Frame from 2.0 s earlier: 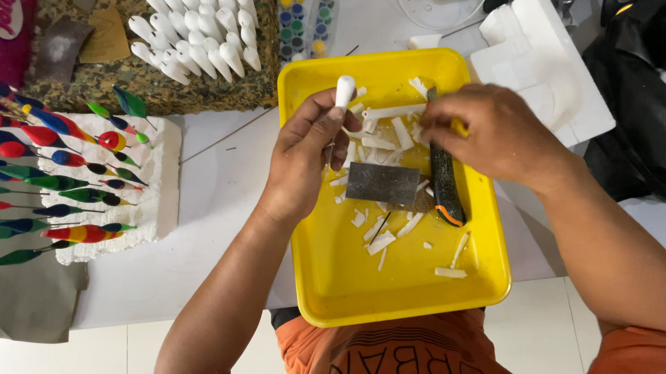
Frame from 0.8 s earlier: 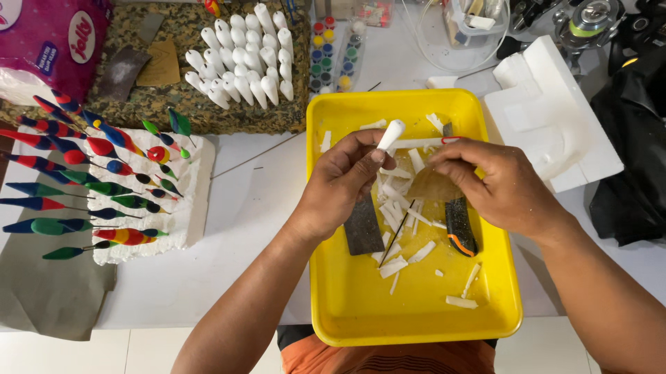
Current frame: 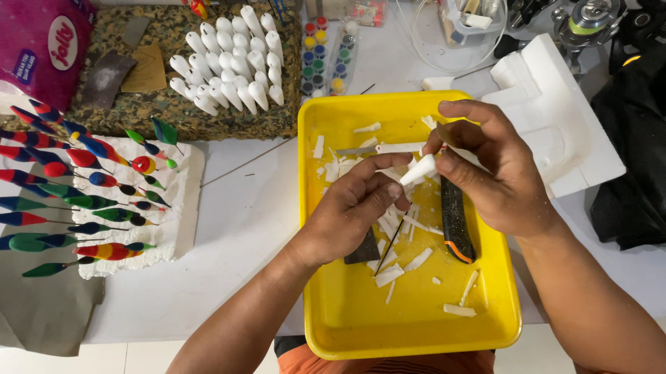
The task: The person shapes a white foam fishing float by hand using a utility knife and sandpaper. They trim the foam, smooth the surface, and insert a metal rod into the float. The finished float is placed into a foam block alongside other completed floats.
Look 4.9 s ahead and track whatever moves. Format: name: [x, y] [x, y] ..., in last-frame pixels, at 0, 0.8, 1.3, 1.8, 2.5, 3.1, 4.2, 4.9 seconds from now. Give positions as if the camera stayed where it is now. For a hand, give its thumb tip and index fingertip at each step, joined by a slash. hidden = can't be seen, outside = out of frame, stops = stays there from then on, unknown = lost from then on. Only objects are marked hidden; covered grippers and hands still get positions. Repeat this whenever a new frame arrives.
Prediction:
white foam float on a thin rod: [418, 170] [420, 173] [416, 164] [397, 143] [405, 161] [352, 148] [396, 167] [413, 195]
dark grey sandpaper piece: [363, 246] [363, 246] [363, 246] [363, 246] [363, 246] [349, 240] [465, 176] [450, 178]
brown-backed fine sandpaper piece: [447, 136] [463, 157] [460, 162] [436, 181] [422, 209] hidden [433, 200] [433, 200]
left hand: [396, 190]/[410, 161] [397, 202]/[415, 180] [394, 204]/[409, 181] [380, 187]/[395, 156] [389, 191]/[389, 146] [342, 148]/[359, 124] [391, 193]/[376, 180] [410, 224]/[416, 175]
right hand: [442, 161]/[442, 114] [437, 166]/[438, 128] [442, 151]/[443, 136] [436, 186]/[426, 175] [408, 189]/[413, 179] [354, 238]/[356, 188] [470, 140]/[435, 125] [441, 165]/[443, 132]

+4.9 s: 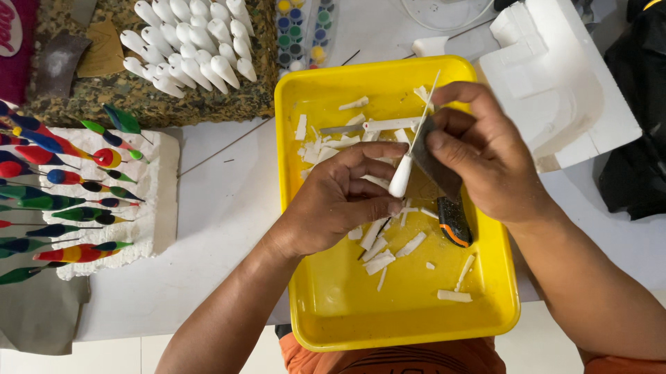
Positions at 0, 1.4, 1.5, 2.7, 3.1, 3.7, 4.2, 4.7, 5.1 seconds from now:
white foam float on a thin rod: [401, 177] [401, 175] [402, 179] [398, 160] [391, 153] [392, 152] [386, 147] [391, 150] [391, 152]
dark grey sandpaper piece: [434, 161] [479, 126] [496, 117] [473, 130] [419, 157] [431, 137] [461, 127] [412, 148] [417, 148]
left hand: [399, 209]/[404, 154] [395, 198]/[398, 170] [398, 201]/[403, 174] [396, 195]/[395, 146] [386, 183]/[389, 142] [388, 180]/[391, 141] [383, 176]/[386, 138] [383, 179]/[391, 142] [384, 181]/[392, 145]
right hand: [431, 141]/[433, 103] [457, 169]/[467, 98] [452, 148]/[462, 78] [461, 162]/[468, 111] [399, 196]/[412, 164] [408, 169]/[413, 146] [500, 128]/[438, 111] [403, 167]/[391, 163] [401, 172]/[392, 167]

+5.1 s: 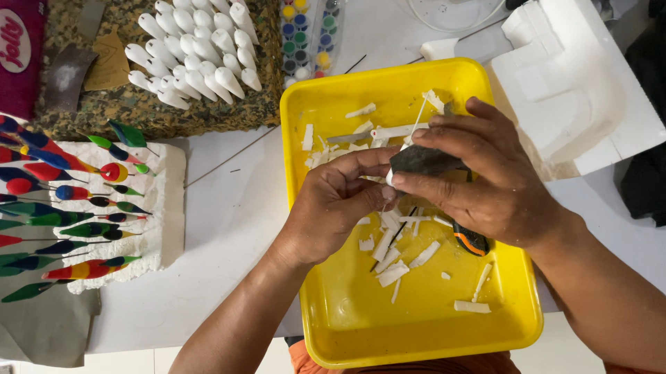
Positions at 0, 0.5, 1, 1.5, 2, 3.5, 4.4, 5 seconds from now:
dark grey sandpaper piece: [425, 163] [437, 146] [456, 134] [428, 157] [463, 126] [428, 157] [454, 133] [431, 152]
right hand: [408, 184]/[398, 179] [418, 169]/[410, 156] [422, 164]/[423, 145] [408, 179]/[399, 172] [430, 151]/[434, 134] [411, 173]/[399, 172] [427, 158]/[425, 146] [412, 171]/[404, 166]

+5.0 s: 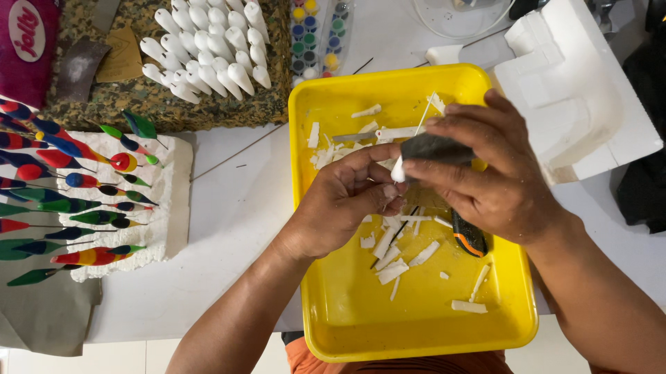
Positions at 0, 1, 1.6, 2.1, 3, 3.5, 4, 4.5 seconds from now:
dark grey sandpaper piece: [437, 151] [437, 158] [469, 128] [438, 151] [468, 130] [439, 152] [470, 130] [446, 141]
right hand: [417, 169]/[410, 163] [423, 173]/[406, 173] [434, 157]/[437, 139] [424, 167]/[408, 165] [433, 158]/[439, 140] [422, 164]/[409, 165] [433, 156]/[439, 139] [419, 163]/[422, 141]

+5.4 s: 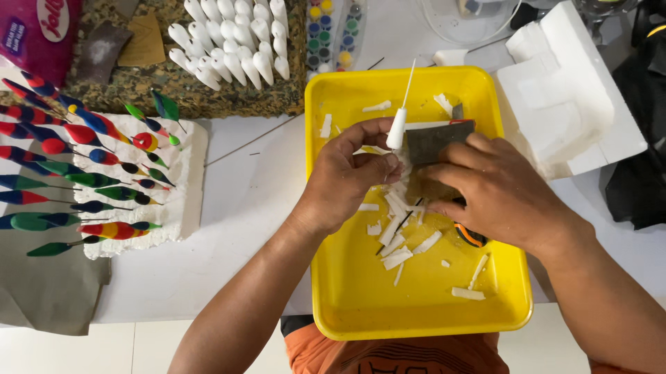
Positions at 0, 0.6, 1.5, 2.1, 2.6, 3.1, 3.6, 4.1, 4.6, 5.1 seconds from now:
white foam float on a thin rod: [396, 129] [409, 139] [426, 156] [423, 155] [412, 155] [412, 159] [407, 163] [408, 157] stops
brown-backed fine sandpaper piece: [432, 185] [466, 140] [468, 157] [502, 111] [444, 145] [434, 147] [436, 135] [439, 125] [432, 121] [436, 120]
left hand: [392, 159]/[396, 126] [401, 166]/[407, 136] [405, 174]/[407, 142] [402, 194]/[420, 155] [404, 183]/[419, 154] [402, 179]/[416, 162] [402, 183]/[416, 169] [397, 172]/[412, 157] [395, 165]/[408, 153] [395, 164]/[408, 159]
right hand: [429, 208]/[425, 176] [480, 124]/[471, 108] [442, 140]/[443, 139] [483, 124]/[507, 64] [425, 166]/[405, 156] [414, 169]/[404, 161] [425, 171]/[414, 153] [417, 157]/[416, 140] [423, 157]/[414, 148] [421, 147]/[416, 137]

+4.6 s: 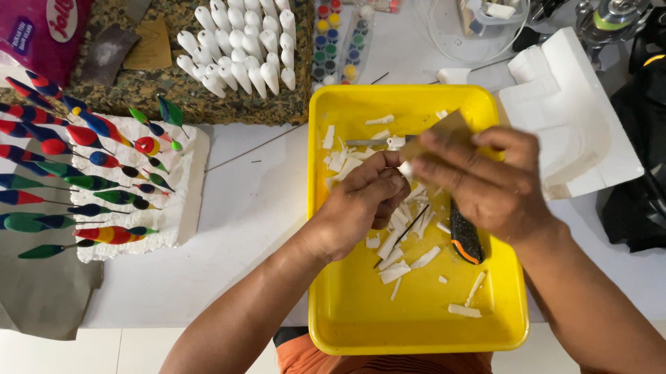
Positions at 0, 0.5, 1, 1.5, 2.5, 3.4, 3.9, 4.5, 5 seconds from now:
white foam float on a thin rod: [407, 167] [409, 168] [410, 168] [410, 164] [409, 157] [414, 159] [415, 160] [418, 155] [422, 159]
brown-backed fine sandpaper piece: [439, 140] [443, 140] [445, 135] [447, 133] [442, 165] [454, 161] [456, 161] [431, 194] [434, 196]
left hand: [398, 180]/[411, 169] [398, 178]/[411, 174] [397, 183]/[409, 174] [396, 180]/[406, 176] [392, 179]/[399, 163] [396, 181]/[403, 166] [398, 180]/[404, 167] [394, 175]/[405, 166] [397, 180]/[410, 173]
right hand: [426, 173]/[418, 163] [424, 163]/[421, 153] [432, 159]/[423, 152] [436, 151]/[427, 144] [430, 171]/[409, 167] [446, 166]/[450, 147] [438, 169]/[441, 152] [442, 176]/[414, 168] [437, 182]/[414, 172]

